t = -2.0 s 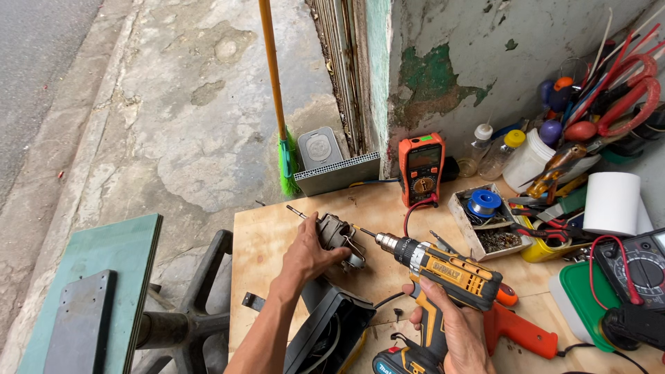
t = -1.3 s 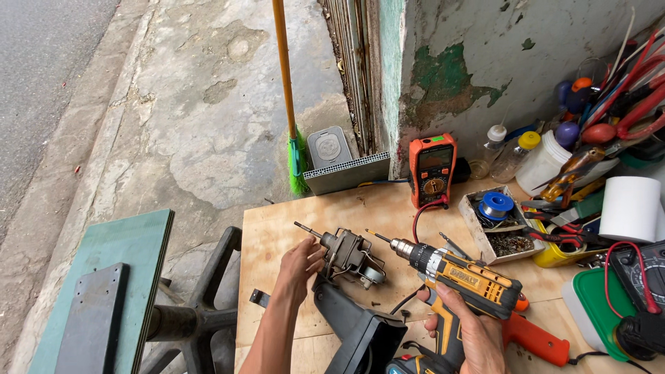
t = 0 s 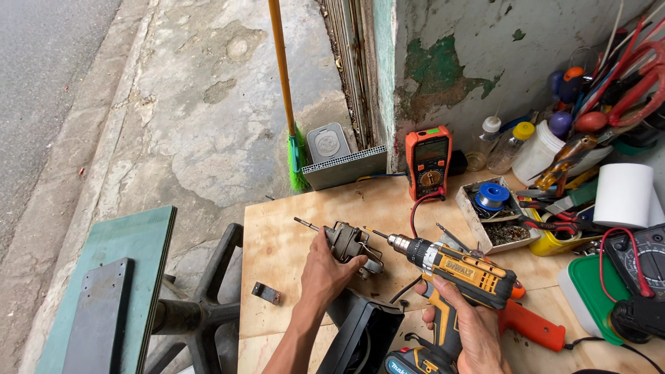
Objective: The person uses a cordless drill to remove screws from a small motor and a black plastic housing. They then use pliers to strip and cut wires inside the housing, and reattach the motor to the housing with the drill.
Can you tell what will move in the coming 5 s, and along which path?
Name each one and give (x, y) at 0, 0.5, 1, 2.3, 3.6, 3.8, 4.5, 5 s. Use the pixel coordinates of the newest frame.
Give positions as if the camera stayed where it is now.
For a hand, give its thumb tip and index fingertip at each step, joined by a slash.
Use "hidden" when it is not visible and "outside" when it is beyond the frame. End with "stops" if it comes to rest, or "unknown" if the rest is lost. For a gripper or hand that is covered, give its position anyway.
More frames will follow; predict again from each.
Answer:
yellow and black cordless drill: (463, 277) (456, 279) (431, 269) (434, 259) (438, 258) (439, 258) (439, 259) (443, 265)
small grey metal motor: (348, 244) (340, 241) stops
black plastic housing with red dial panel: (362, 332) (348, 335) (339, 332) (339, 331) (338, 333) (338, 333) (336, 336) (341, 338)
left hand: (366, 255)/(323, 227) (351, 247)/(317, 225) (345, 250)/(319, 228) stops
right hand: (437, 277)/(435, 271) (434, 280)/(429, 273) (405, 274)/(405, 263) (406, 276)/(399, 267) (408, 273)/(407, 274) (409, 273)/(408, 277) (409, 273)/(410, 276) (414, 283)/(406, 278)

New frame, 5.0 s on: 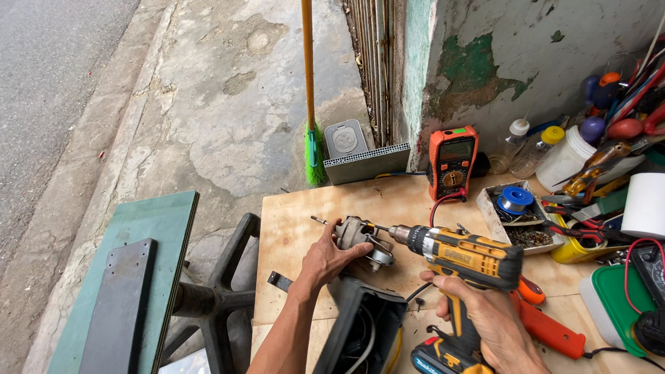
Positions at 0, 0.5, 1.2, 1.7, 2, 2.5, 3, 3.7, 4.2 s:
yellow and black cordless drill: (468, 262) (483, 293) (460, 293) (455, 293) (452, 294) (451, 295) (450, 291) (450, 288) (453, 287)
left hand: (367, 244)/(339, 220) (352, 238)/(341, 217) (345, 236)/(341, 218) stops
right hand: (437, 278)/(428, 273) (454, 307)/(444, 294) (430, 305)/(439, 333) (428, 307)/(423, 317) (423, 309)/(430, 340) (420, 310)/(432, 341) (420, 307)/(430, 339) (422, 302)/(419, 317) (422, 298)/(421, 314)

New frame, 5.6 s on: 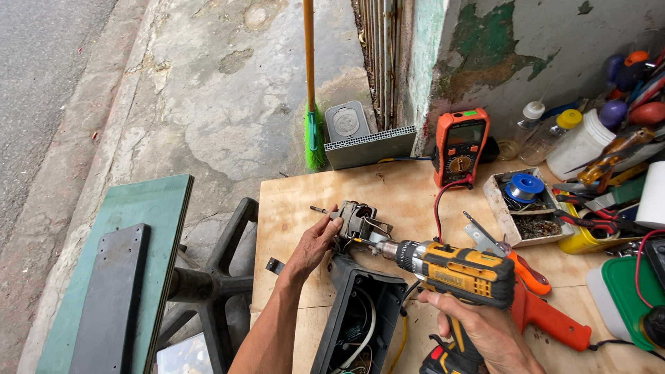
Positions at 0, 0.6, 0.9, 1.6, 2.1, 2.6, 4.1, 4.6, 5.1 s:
yellow and black cordless drill: (462, 279) (507, 279) (511, 281) (507, 282) (500, 281) (498, 280) (504, 277) (506, 279) (500, 281)
small grey metal motor: (355, 222) (366, 227) (370, 228) (371, 227) (370, 224) (371, 226) (372, 232) stops
black plastic housing with red dial panel: (359, 319) (378, 320) (380, 316) (380, 316) (380, 316) (380, 316) (380, 316) (380, 316) (378, 312)
left hand: (339, 220)/(337, 205) (351, 223)/(345, 205) (357, 228)/(343, 206) (367, 245)/(366, 247) (372, 246)/(370, 250) (375, 246)/(367, 248) (381, 214)/(374, 218) (430, 219)/(419, 193) (377, 356)/(333, 317)
right hand: (434, 293)/(433, 316) (471, 288)/(466, 272) (473, 289)/(463, 279) (475, 291)/(469, 281) (470, 289)/(469, 275) (470, 289)/(467, 281) (472, 283)/(459, 283) (476, 286)/(474, 273) (468, 286)/(466, 281)

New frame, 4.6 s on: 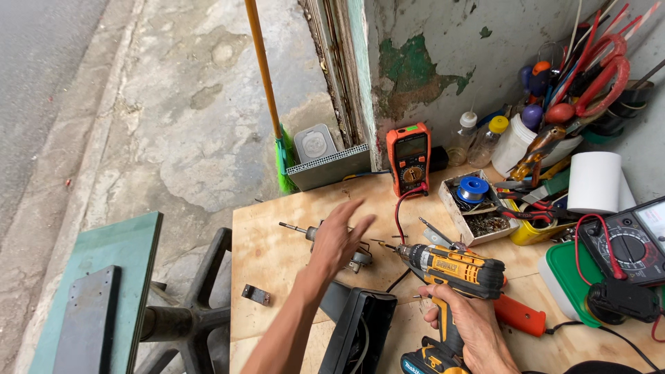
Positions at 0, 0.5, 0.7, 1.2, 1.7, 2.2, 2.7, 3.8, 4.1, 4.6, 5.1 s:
yellow and black cordless drill: (457, 276) (451, 278) (452, 278) (455, 278) (446, 279) (432, 268) (436, 274) (432, 285) (435, 289) (459, 292) (452, 305)
small grey metal motor: (341, 247) (341, 247) (328, 246) (339, 264) (352, 285) (365, 249) (366, 252) (315, 313) (309, 321) stops
black plastic housing with red dial panel: (359, 326) (354, 325) (358, 322) (328, 298) (323, 220) (375, 154) (387, 151) (299, 200) (308, 214) (314, 216) (311, 219)
left hand: (382, 229)/(373, 206) (347, 367)/(306, 336) outside/(326, 332) (296, 311)/(288, 249) (288, 191)/(303, 200) (374, 264)/(327, 222) (360, 240)/(341, 228) (277, 274)/(296, 278) (263, 280)/(296, 286) (275, 281)/(279, 308) (289, 331)/(272, 333)
right hand: (431, 286)/(431, 274) (423, 287)/(423, 283) (424, 288)/(423, 283) (426, 291)/(426, 284) (420, 292)/(425, 282) (412, 287)/(407, 285) (416, 293)/(415, 291) (409, 307)/(401, 302) (409, 310)/(404, 302) (430, 308)/(425, 289) (423, 328)/(417, 295)

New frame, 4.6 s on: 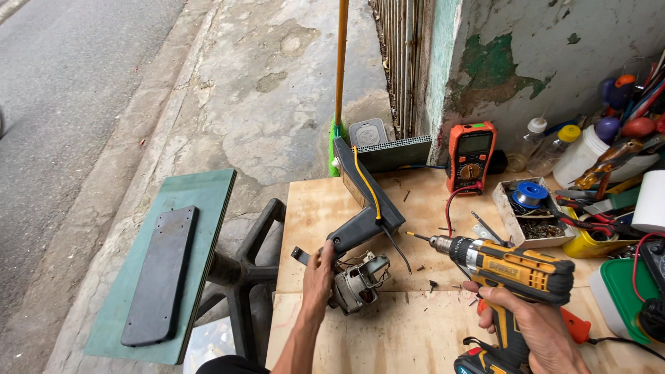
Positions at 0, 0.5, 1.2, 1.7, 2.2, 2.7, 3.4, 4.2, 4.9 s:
yellow and black cordless drill: (512, 277) (506, 284) (488, 284) (449, 249) (448, 230) (461, 236) (453, 230) (445, 218) (443, 226)
small grey metal motor: (356, 286) (353, 284) (362, 278) (363, 268) stops
black plastic housing with red dial panel: (368, 197) (365, 201) (361, 174) (393, 172) (428, 188) (435, 190) (435, 189) (426, 186) (439, 188)
left hand: (333, 242)/(331, 268) (343, 286)/(321, 289) (350, 246)/(338, 247) (358, 259)/(341, 241) (366, 266)/(361, 234) (368, 265)/(364, 235) (369, 266)/(365, 236) (367, 261)/(363, 234) (364, 264)/(364, 234)
right hand: (481, 287)/(476, 272) (475, 299)/(470, 272) (458, 303)/(444, 303) (429, 286)/(431, 273) (427, 262)/(428, 265) (444, 269)/(447, 276) (440, 263)/(446, 265) (433, 254)/(436, 251) (435, 263)/(430, 254)

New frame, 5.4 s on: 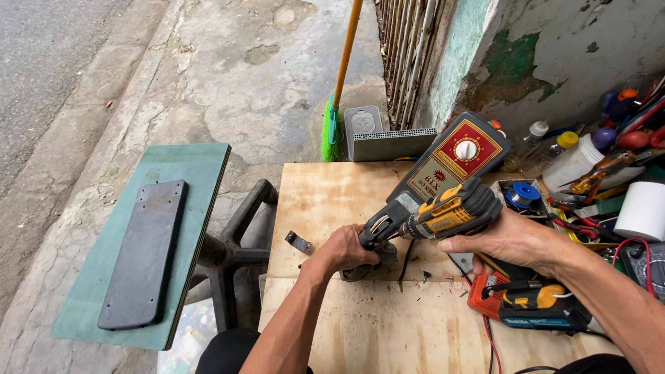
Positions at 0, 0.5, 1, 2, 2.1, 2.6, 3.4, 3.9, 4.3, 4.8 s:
yellow and black cordless drill: (455, 214) (458, 215) (458, 215) (458, 208) (460, 204) (463, 208) (462, 211) (477, 221) (506, 255) (526, 258)
black plastic housing with red dial panel: (439, 173) (441, 173) (450, 180) (445, 178) (446, 175) (450, 180) (455, 180) (457, 184) (417, 163) (421, 160)
left hand: (376, 259)/(371, 249) (371, 261)/(366, 252) (373, 264)/(376, 253) (372, 269)/(372, 257) (371, 268)/(372, 258) (373, 269)/(371, 257) (374, 270)/(375, 258) (373, 269)/(374, 257) (379, 248)/(370, 230) (415, 257)/(424, 242)
right hand: (440, 245)/(430, 225) (447, 246)/(439, 232) (443, 247)/(436, 237) (446, 239)/(454, 239) (447, 237)/(451, 239) (451, 240)/(452, 247) (449, 244)/(450, 240) (461, 253)/(457, 254) (475, 268)/(473, 282) (494, 267)/(481, 281)

